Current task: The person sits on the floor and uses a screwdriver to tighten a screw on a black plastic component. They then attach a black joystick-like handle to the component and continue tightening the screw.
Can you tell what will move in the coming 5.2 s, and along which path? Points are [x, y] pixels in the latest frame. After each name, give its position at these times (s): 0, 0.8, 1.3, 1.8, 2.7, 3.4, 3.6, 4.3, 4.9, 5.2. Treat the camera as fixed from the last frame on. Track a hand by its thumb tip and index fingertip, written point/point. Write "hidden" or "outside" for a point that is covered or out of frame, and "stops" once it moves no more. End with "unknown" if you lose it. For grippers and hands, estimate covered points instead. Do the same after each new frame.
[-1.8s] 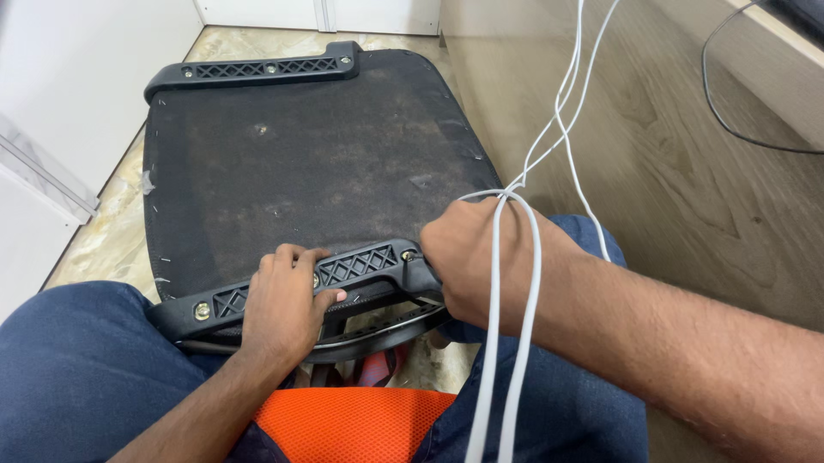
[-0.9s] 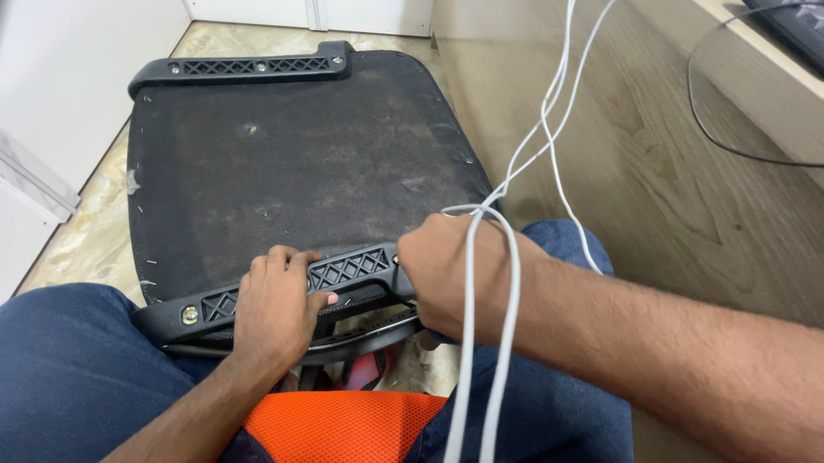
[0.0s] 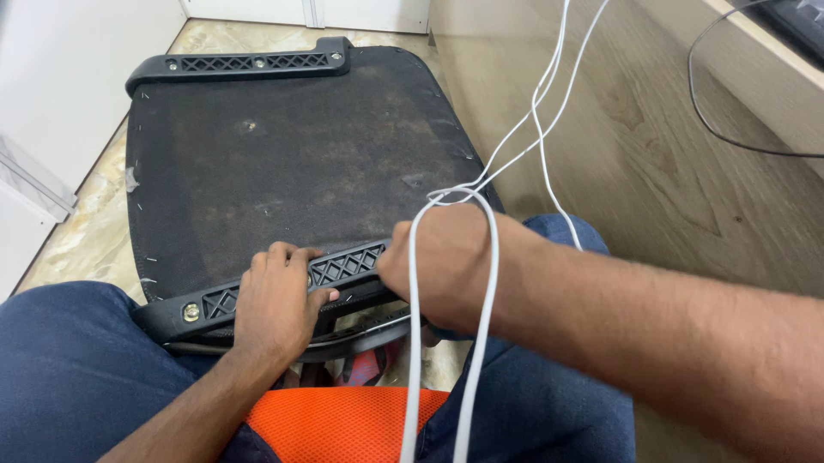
right hand: [427, 297]/[431, 274] [431, 299]/[447, 273] [481, 292]/[470, 282] [451, 272]/[467, 295] [469, 282]/[485, 282] [436, 286]/[437, 268] [461, 295]/[456, 289] [445, 259]/[461, 258] stops

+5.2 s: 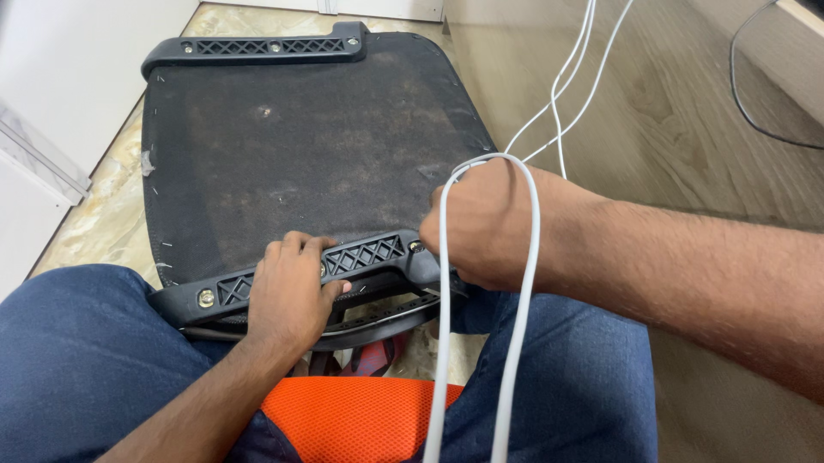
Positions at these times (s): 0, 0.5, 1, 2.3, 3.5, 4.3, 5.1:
black-handled screwdriver: hidden [440, 256] [452, 267] [444, 261] [442, 258] [451, 261] [459, 269]
left hand: [351, 288]/[329, 239] [350, 286]/[329, 242] [351, 289]/[328, 246] [349, 284]/[328, 241] [351, 282]/[328, 240] [351, 286]/[327, 244] [360, 295]/[348, 257]
right hand: [464, 251]/[482, 250] [480, 273]/[486, 272] [465, 286]/[471, 281] [477, 284]/[486, 287] [471, 272]/[476, 267] [480, 268]/[481, 259] [452, 275]/[445, 273]

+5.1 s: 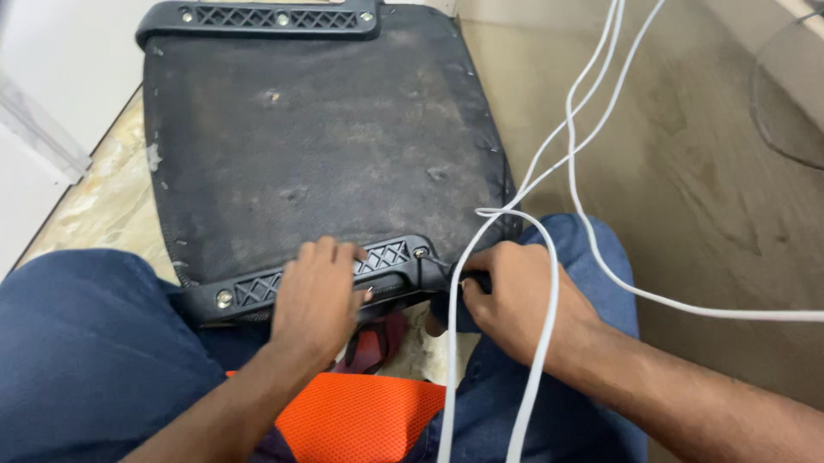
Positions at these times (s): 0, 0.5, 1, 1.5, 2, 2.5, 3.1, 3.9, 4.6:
black-handled screwdriver: [472, 278] [475, 275] [457, 269] [472, 267] [473, 265] [474, 264] [458, 263] [462, 265] [473, 258]
left hand: [369, 296]/[358, 257] [350, 301]/[338, 247] stops
right hand: [466, 284]/[458, 280] [497, 294]/[481, 280] [488, 285]/[490, 288] [476, 264]/[479, 281] [484, 280]/[499, 275] [484, 266]/[485, 273] [467, 265]/[460, 267] [488, 289]/[491, 275] [480, 249]/[487, 259]

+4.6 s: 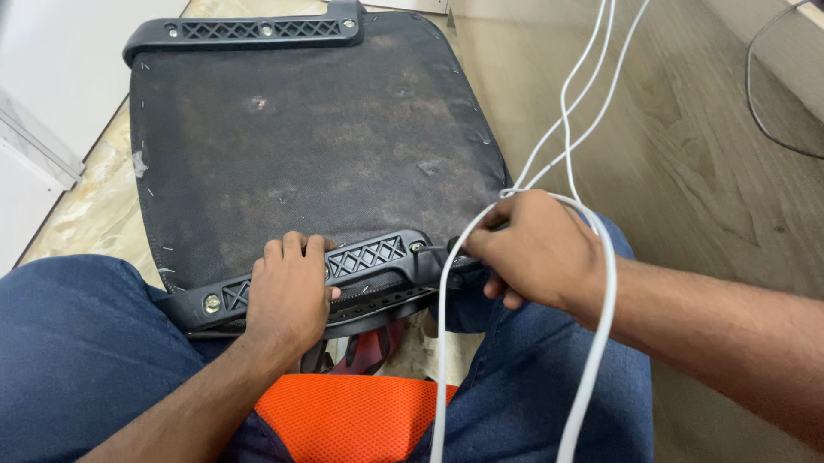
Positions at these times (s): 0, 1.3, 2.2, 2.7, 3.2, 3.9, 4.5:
right hand: [467, 237]/[475, 248] [471, 269]/[471, 266] [458, 263]/[447, 240] [464, 227]/[475, 251] [499, 260]/[499, 253] [468, 272]/[468, 237] [478, 254]/[479, 273]

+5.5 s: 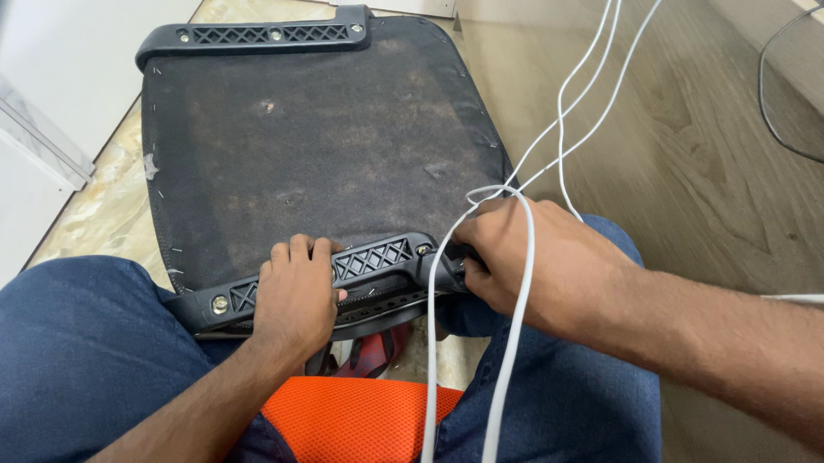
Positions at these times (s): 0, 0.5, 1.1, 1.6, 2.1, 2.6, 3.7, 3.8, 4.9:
black-handled screwdriver: [465, 253] [463, 250] [460, 253] [467, 256] [462, 257] [480, 259] [452, 256] stops
right hand: [474, 275]/[467, 258] [470, 247]/[485, 269] [486, 286]/[479, 272] [482, 254]/[473, 263] [492, 299]/[491, 289] [470, 237]/[467, 259] [467, 271]/[469, 265] [466, 283]/[470, 268] [453, 265]/[468, 263]

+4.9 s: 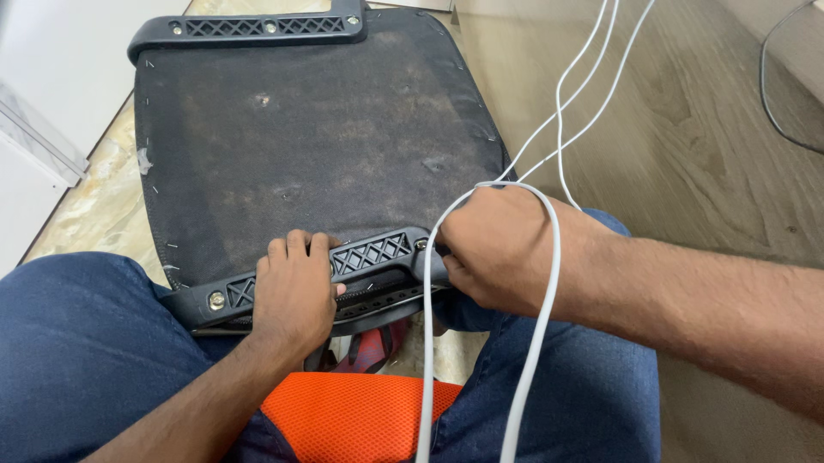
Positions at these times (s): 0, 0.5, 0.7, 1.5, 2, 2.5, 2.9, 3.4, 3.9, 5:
black-handled screwdriver: [444, 250] [444, 247] [445, 241] [446, 250] [463, 246] [459, 243] [468, 243] [468, 245] [481, 249] [483, 227]
black chair seat with armrests: [317, 148] [316, 146] [316, 145] [316, 149] [318, 147] [316, 148] [315, 147] [315, 146] [324, 149] [338, 169]
left hand: [345, 282]/[330, 239] [345, 283]/[328, 239] [343, 284]/[328, 240] [346, 284]/[329, 241] [347, 285]/[329, 241] [345, 286]/[330, 242] [345, 284]/[328, 241] [344, 282]/[329, 240] [336, 279]/[321, 235] [375, 312]/[342, 248]
right hand: [450, 260]/[465, 258] [451, 260]/[468, 258] [451, 250]/[456, 251] [491, 260]/[502, 257] [470, 262]/[456, 221] [464, 244]/[465, 249] [492, 265]/[474, 234] [473, 249]/[479, 256] [474, 235]/[474, 252] [490, 243]/[486, 206]

